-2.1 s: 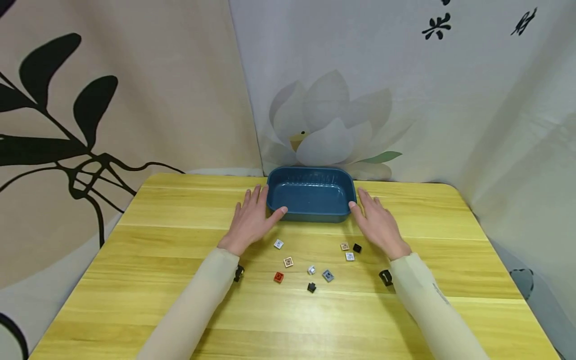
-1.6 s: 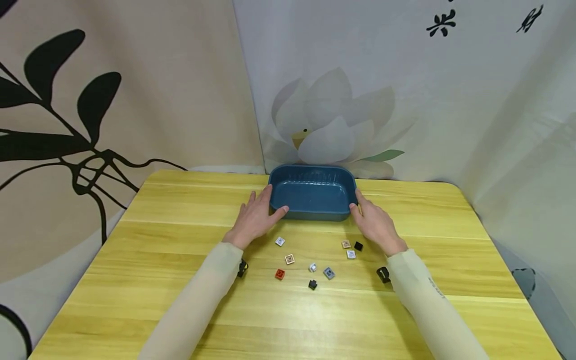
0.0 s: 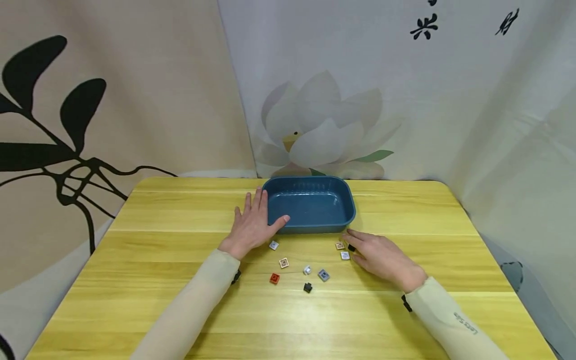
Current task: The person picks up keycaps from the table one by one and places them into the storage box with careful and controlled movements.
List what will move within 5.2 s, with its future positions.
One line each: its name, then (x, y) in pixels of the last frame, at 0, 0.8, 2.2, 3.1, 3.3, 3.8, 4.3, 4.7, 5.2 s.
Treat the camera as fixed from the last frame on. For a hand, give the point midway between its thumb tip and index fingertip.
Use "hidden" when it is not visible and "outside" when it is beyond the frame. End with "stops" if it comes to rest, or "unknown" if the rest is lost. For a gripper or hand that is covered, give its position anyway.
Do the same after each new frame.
black keycap: (352, 247) (360, 246) (323, 204) (317, 205) (317, 205) (318, 210) (319, 216) stops
right hand: (342, 245) (350, 247) (313, 207) (307, 205) (307, 205) (308, 204) (311, 213) (312, 242) (311, 272)

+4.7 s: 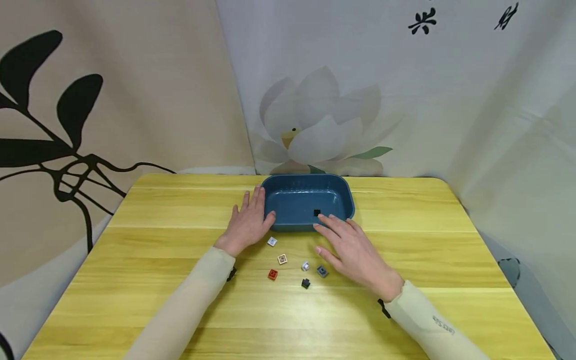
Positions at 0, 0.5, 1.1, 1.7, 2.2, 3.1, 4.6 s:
gray-blue keycap: (322, 271) (322, 271) (322, 267) (322, 263) (322, 247) (328, 206) (324, 208)
right hand: (310, 238) (308, 268) (313, 275) (313, 263) (312, 248) (318, 209) (315, 208)

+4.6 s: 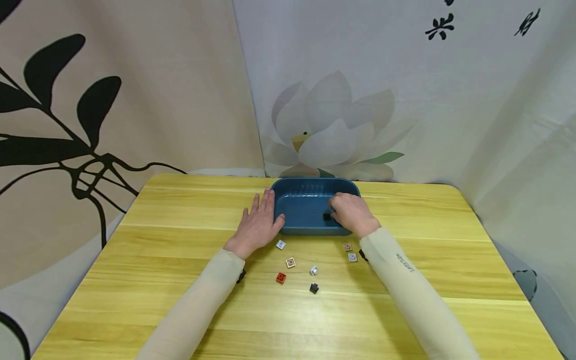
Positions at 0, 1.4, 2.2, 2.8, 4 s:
white keycap: (352, 257) (352, 257) (352, 257) (352, 257) (356, 245)
right hand: (325, 212) (339, 221) (345, 245) (343, 256) (348, 247)

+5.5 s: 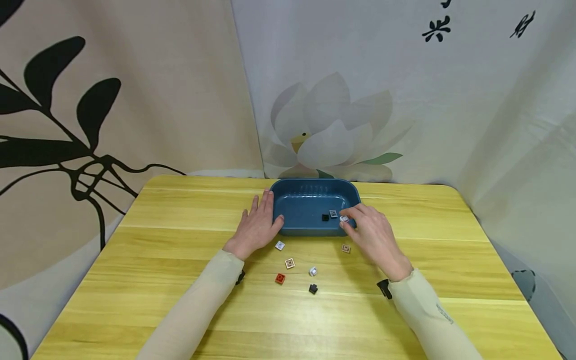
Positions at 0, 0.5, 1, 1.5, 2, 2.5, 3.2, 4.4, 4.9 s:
white keycap: (344, 218) (325, 210) (318, 207) stops
right hand: (335, 221) (317, 212) (310, 209) (309, 207) (308, 208) (318, 202) (333, 223) (334, 252) (338, 255)

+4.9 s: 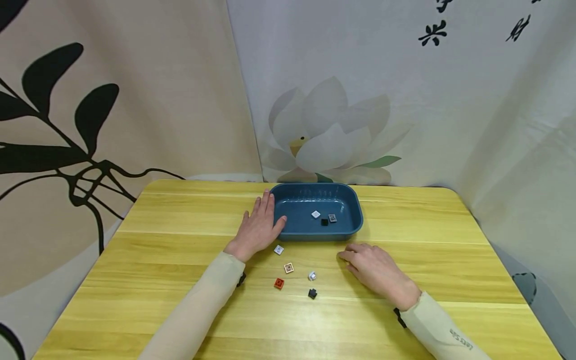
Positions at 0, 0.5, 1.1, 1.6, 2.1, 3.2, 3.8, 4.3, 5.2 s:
pale pink keycap: hidden hidden (343, 259) (340, 253) (339, 242) (333, 211) (328, 207) (326, 207) (323, 210)
right hand: (338, 260) (340, 262) (340, 261) (335, 253) (333, 245) (323, 215) (318, 209) stops

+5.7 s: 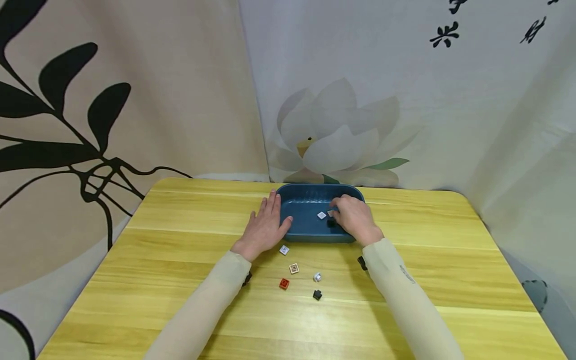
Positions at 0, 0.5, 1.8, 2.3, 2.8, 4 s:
right hand: (325, 210) (326, 211) (305, 275) (300, 301) (305, 305) (315, 294)

